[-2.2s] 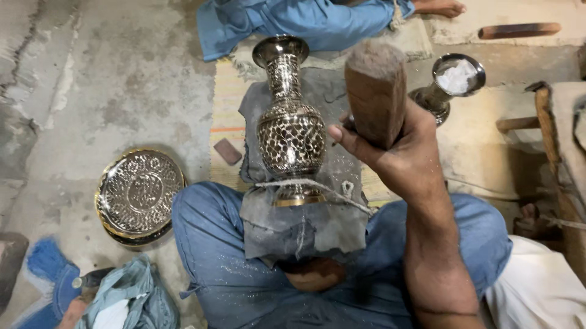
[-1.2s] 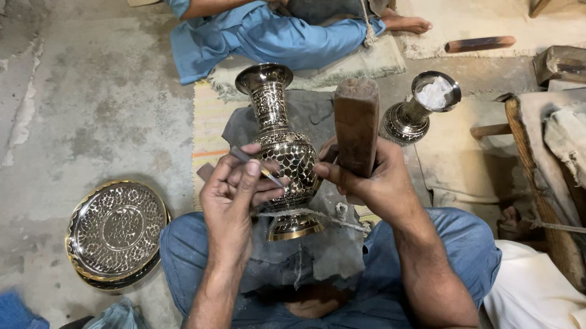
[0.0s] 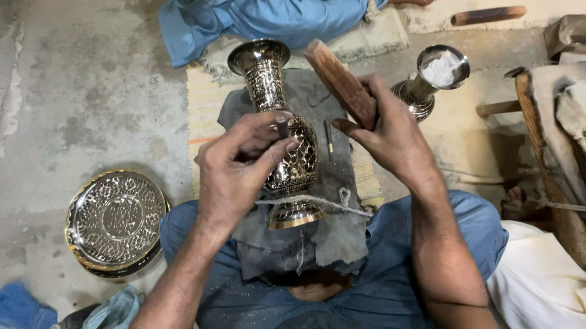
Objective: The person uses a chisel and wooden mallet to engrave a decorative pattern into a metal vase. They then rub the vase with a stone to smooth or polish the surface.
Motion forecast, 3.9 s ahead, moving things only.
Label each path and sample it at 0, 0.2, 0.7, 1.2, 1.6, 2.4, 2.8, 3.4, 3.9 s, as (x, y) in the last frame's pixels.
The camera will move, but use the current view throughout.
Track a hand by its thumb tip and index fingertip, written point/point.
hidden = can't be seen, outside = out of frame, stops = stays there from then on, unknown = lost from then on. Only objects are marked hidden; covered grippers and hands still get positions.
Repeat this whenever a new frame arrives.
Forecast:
wooden mallet stick: (346, 89) (331, 102) (322, 120) (317, 89) (316, 72) (334, 22) (324, 44) (329, 88) (334, 106)
thick dark metal chisel: (283, 131) (272, 140) (285, 174) (270, 139) (263, 121) (262, 106) (273, 112) (280, 123) hidden
left hand: (285, 144)/(276, 113) (281, 151)/(269, 123) (288, 187)/(277, 160) (277, 157)/(264, 133) (268, 141)/(257, 116) (268, 123)/(257, 95) (277, 131)/(266, 107) (284, 140)/(276, 113) (289, 150)/(283, 131)
right hand: (332, 123)/(351, 89) (336, 131)/(342, 98) (330, 130)/(325, 105) (329, 100)/(326, 68) (329, 80)/(329, 59) (327, 71)/(328, 43) (337, 85)/(338, 62) (346, 94)/(346, 73) (341, 109)/(345, 96)

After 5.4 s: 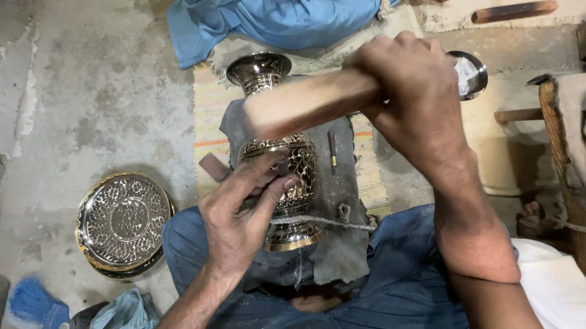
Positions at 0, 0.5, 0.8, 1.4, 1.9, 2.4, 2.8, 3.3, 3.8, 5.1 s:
wooden mallet stick: (334, 96) (343, 70) (327, 125) (330, 75) (309, 116) (305, 107) (296, 102) (304, 44) (298, 116) (203, 170)
thick dark metal chisel: (282, 168) (281, 163) (280, 160) (278, 154) hidden hidden hidden (262, 133) hidden hidden
left hand: (286, 183)/(273, 155) (285, 181)/(274, 152) (288, 178)/(278, 154) (280, 172)/(269, 143) (277, 167)/(266, 143) (276, 164)/(266, 136) (267, 156)/(256, 126) (264, 158)/(251, 126) (266, 176)/(252, 150) (198, 218)/(171, 221)
right hand: (342, 94)/(353, 63) (333, 112)/(344, 82) (342, 124)/(343, 103) (328, 118)/(334, 94) (330, 116)/(332, 94) (324, 109)/(326, 85) (325, 103)/(315, 73) (310, 98)/(319, 73) (321, 122)/(324, 96) (214, 143)/(181, 113)

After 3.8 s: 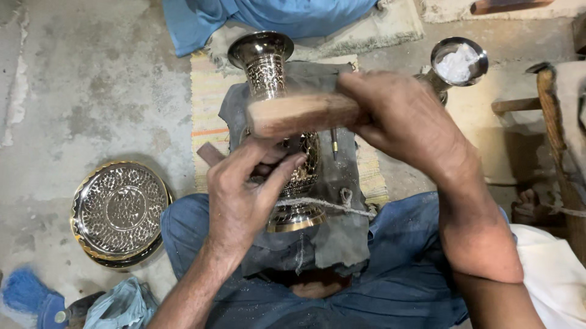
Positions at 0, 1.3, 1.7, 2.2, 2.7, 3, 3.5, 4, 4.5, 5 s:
wooden mallet stick: (325, 111) (264, 152) (251, 142) (299, 155) (314, 142) (305, 148) (350, 171) (379, 182) (394, 187) (385, 178)
thick dark metal chisel: hidden hidden (220, 195) (222, 197) (224, 199) (225, 201) (311, 188) (323, 194) (329, 198) (314, 193)
left hand: (297, 164)/(286, 140) (237, 200)/(214, 202) (238, 197)/(211, 199) (245, 202)/(219, 201) (250, 200)/(223, 197) (243, 199)/(219, 192) (309, 212)/(311, 179) (319, 214)/(325, 186) (326, 216)/(331, 189) (322, 204)/(318, 180)
right hand: (345, 117)/(349, 94) (274, 130)/(253, 104) (298, 134)/(274, 100) (308, 146)/(297, 123) (315, 146)/(292, 118) (324, 148)/(327, 132) (357, 194)/(364, 169) (381, 192)/(394, 178) (377, 209)/(388, 191) (374, 198)/(390, 185)

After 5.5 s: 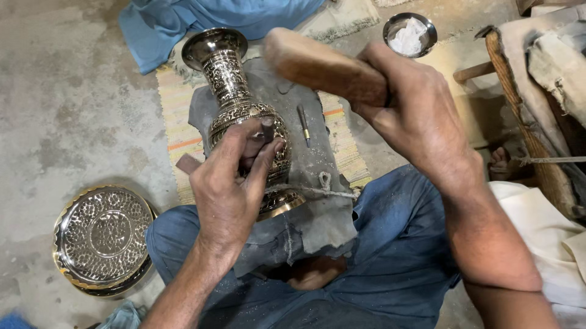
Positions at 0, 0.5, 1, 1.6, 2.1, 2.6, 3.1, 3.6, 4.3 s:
wooden mallet stick: (337, 73) (338, 96) (334, 90) (329, 72) (359, 34) (348, 36) (326, 67) (317, 82) (309, 70)
thick dark metal chisel: (266, 132) (264, 136) (259, 131) (272, 124) (269, 112) (268, 108) (261, 101) (255, 100) (247, 85)
left hand: (273, 148)/(259, 122) (275, 147)/(258, 125) (272, 142)/(257, 124) (276, 138)/(268, 109) (274, 134)/(264, 104) (273, 130)/(260, 96) (267, 126)/(255, 92) (262, 122)/(249, 87) (251, 108)/(241, 73)
right hand: (351, 97)/(364, 81) (355, 96)/(364, 70) (351, 98)/(355, 74) (339, 92)/(347, 62) (336, 85)/(351, 67) (333, 92)/(345, 81) (331, 93)/(338, 73) (330, 92)/(340, 83) (335, 83)/(338, 66)

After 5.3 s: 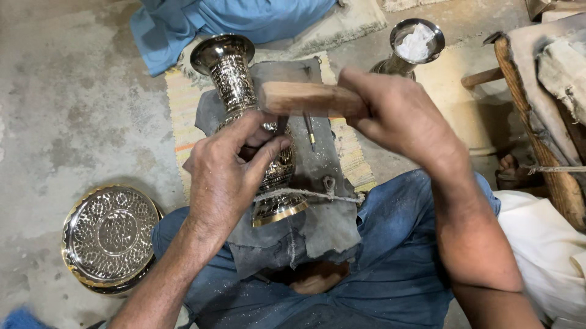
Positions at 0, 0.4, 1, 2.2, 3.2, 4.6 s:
wooden mallet stick: (325, 101) (298, 68) (248, 69) (271, 62) (305, 28) (273, 73)
thick dark metal chisel: (280, 127) (229, 108) (177, 74) (254, 112) (250, 108) (240, 108)
engraved metal vase with brass foot: (252, 130) (252, 130) (252, 122) (231, 105) stops
left hand: (285, 144)/(275, 120) (250, 116)/(235, 93) (185, 75)/(167, 66) (263, 131)/(249, 109) (255, 129)/(243, 100) (245, 123)/(235, 103)
right hand: (346, 111)/(344, 89) (308, 101)/(315, 76) (258, 117)/(276, 55) (293, 75)/(277, 37) (300, 80)/(302, 64) (285, 73)/(288, 52)

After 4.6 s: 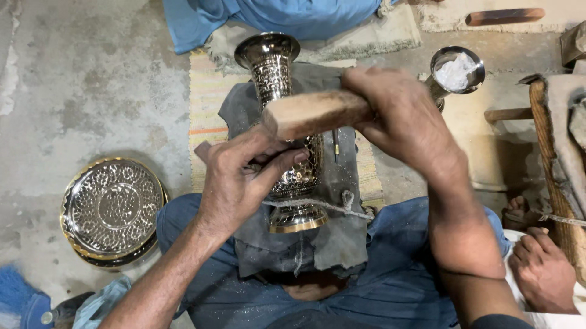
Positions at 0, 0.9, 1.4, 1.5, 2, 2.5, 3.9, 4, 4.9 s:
wooden mallet stick: (330, 111) (325, 101) (350, 59) (336, 94) (351, 80) (357, 64) (375, 48) (342, 93) (335, 92)
thick dark metal chisel: (297, 144) (294, 135) (301, 125) (297, 132) (306, 125) (302, 118) (301, 116) (297, 121) (296, 119)
left hand: (298, 159)/(292, 138) (292, 154)/(286, 135) (300, 149)/(292, 123) (300, 147)/(293, 122) (302, 150)/(299, 122) (296, 143)/(297, 112) (295, 143)/(298, 109) stops
right hand: (342, 113)/(349, 95) (342, 104)/(348, 81) (342, 93)/(352, 72) (353, 93)/(357, 71) (349, 100)/(355, 67) (364, 68)/(382, 59) (346, 100)/(360, 95) (354, 103)/(364, 90) (348, 103)/(357, 83)

